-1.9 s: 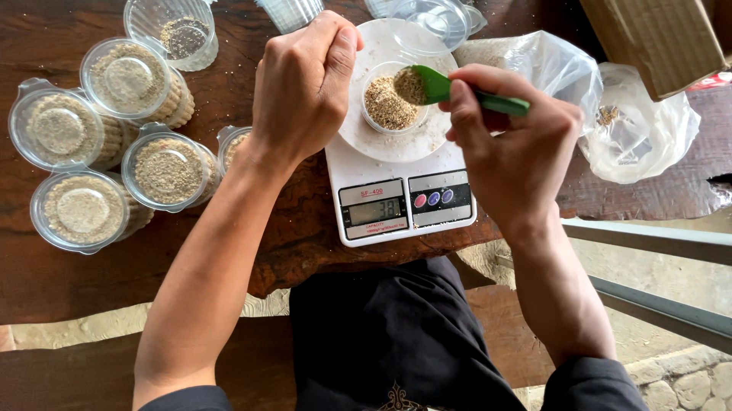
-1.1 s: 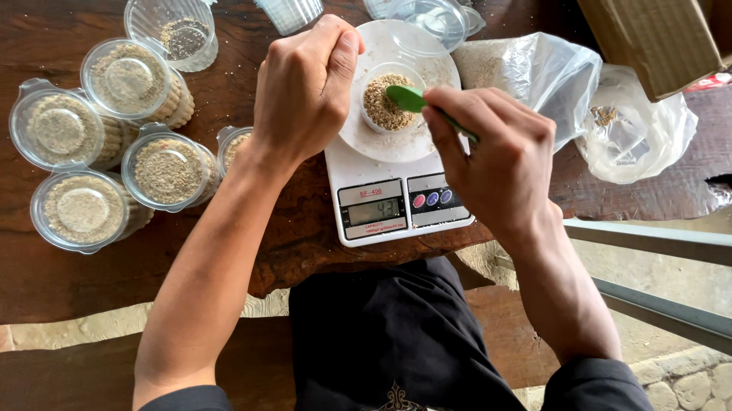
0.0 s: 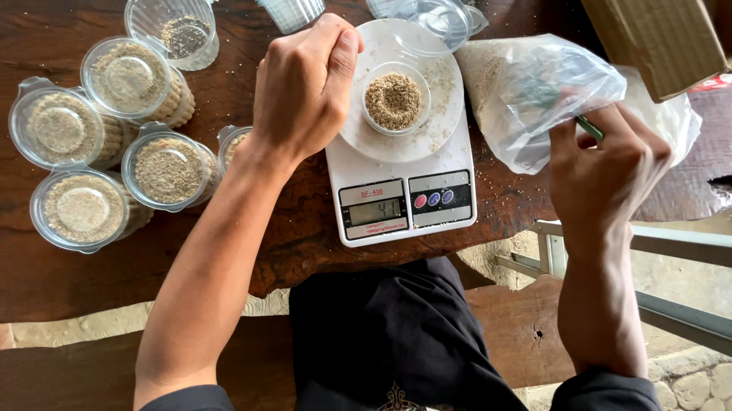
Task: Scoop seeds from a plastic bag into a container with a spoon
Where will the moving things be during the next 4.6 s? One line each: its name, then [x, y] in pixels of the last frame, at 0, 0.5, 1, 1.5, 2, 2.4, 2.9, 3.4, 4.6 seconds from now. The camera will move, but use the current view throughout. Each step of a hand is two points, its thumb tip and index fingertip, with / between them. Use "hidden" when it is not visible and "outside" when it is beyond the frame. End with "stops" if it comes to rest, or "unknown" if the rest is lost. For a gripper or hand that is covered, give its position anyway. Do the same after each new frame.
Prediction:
green plastic spoon: [563, 111] [559, 118] [570, 139] [547, 127] [568, 139] [596, 150] [600, 161] [527, 122] [486, 120]
right hand: [566, 102]/[563, 124] [547, 106]/[554, 111] [572, 127]/[558, 130] [533, 114]/[529, 149] [569, 127]/[560, 133] [592, 141]/[579, 142] [595, 154]/[582, 156] [522, 110]/[507, 116] [484, 101]/[491, 91]

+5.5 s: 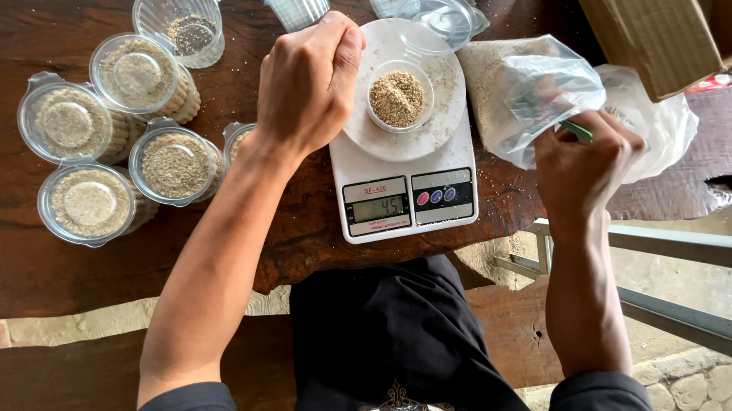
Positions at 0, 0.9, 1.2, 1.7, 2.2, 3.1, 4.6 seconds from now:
green plastic spoon: [554, 118] [564, 128] [545, 124] [571, 127] [591, 152] [561, 109] [482, 80]
right hand: [562, 122]/[545, 112] [540, 118]/[550, 126] [518, 121]/[522, 129] [543, 113]/[546, 124] [568, 142]/[570, 142] [533, 100]/[530, 103] [459, 69]/[458, 65]

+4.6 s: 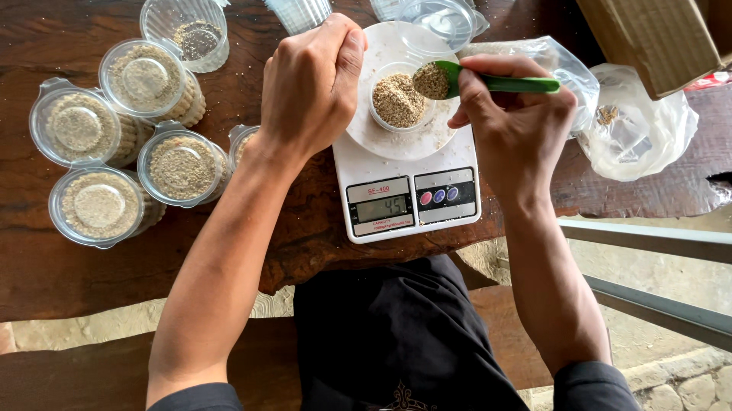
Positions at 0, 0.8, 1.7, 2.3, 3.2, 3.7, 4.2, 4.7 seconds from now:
green plastic spoon: [484, 82] [462, 98] [605, 160] [555, 128] [545, 119] [571, 132] [589, 153] [611, 162]
right hand: [461, 72]/[460, 68] [450, 81]/[447, 73] [590, 150]/[595, 141] [547, 113]/[541, 110] [522, 114]/[519, 114] [541, 111]/[554, 138] [565, 142]/[564, 140] [583, 152]/[576, 144]

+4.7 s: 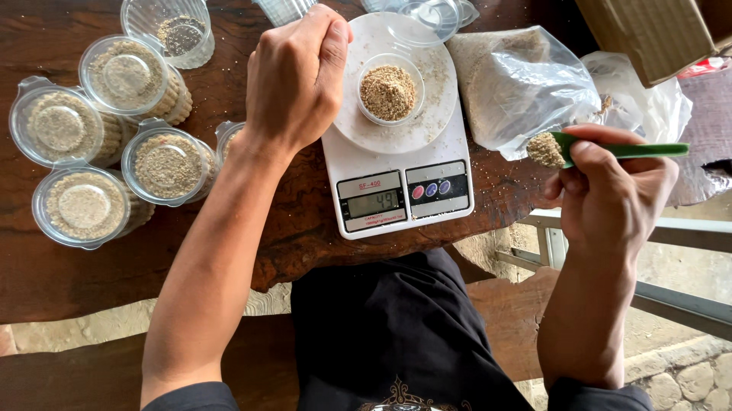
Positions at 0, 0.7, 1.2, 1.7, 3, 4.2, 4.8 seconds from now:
green plastic spoon: [604, 151] [510, 77] [448, 85] [447, 96] [637, 170] [543, 110] [573, 126]
right hand: [576, 141]/[568, 133] [477, 69]/[466, 66] [428, 68]/[424, 57] [428, 75]/[421, 67] [608, 151]/[613, 141] [517, 99]/[507, 95] [548, 102]/[560, 136]

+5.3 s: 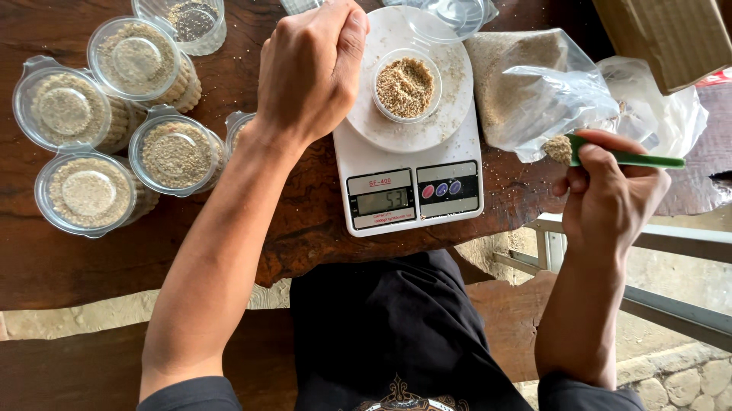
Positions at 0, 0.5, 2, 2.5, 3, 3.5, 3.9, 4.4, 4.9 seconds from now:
green plastic spoon: [611, 156] [613, 130] [457, 85] [454, 95] [664, 160] [550, 122] [565, 118] [589, 134] [621, 161]
right hand: [585, 144]/[579, 138] [581, 119]/[568, 109] [444, 67]/[437, 55] [440, 75]/[432, 64] [642, 147]/[647, 143] [554, 109]/[534, 93] [541, 114]/[535, 112] [563, 124]/[576, 145] [588, 151]/[584, 148]

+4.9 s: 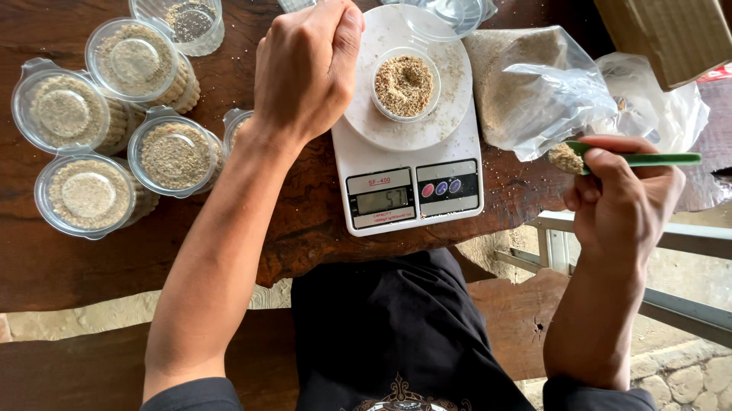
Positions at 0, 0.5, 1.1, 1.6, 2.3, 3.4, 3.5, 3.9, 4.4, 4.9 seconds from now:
green plastic spoon: [622, 159] [606, 121] [500, 72] [471, 85] [593, 135] [501, 86] [498, 83] [461, 71] [472, 61] [552, 68]
right hand: [589, 149]/[585, 146] [566, 113]/[556, 110] [463, 64]/[460, 59] [444, 73]/[444, 60] [566, 112]/[577, 102] [473, 64]/[468, 55] [471, 62]/[467, 55] [434, 65]/[428, 64] [439, 56]/[433, 54] [516, 61]/[504, 62]

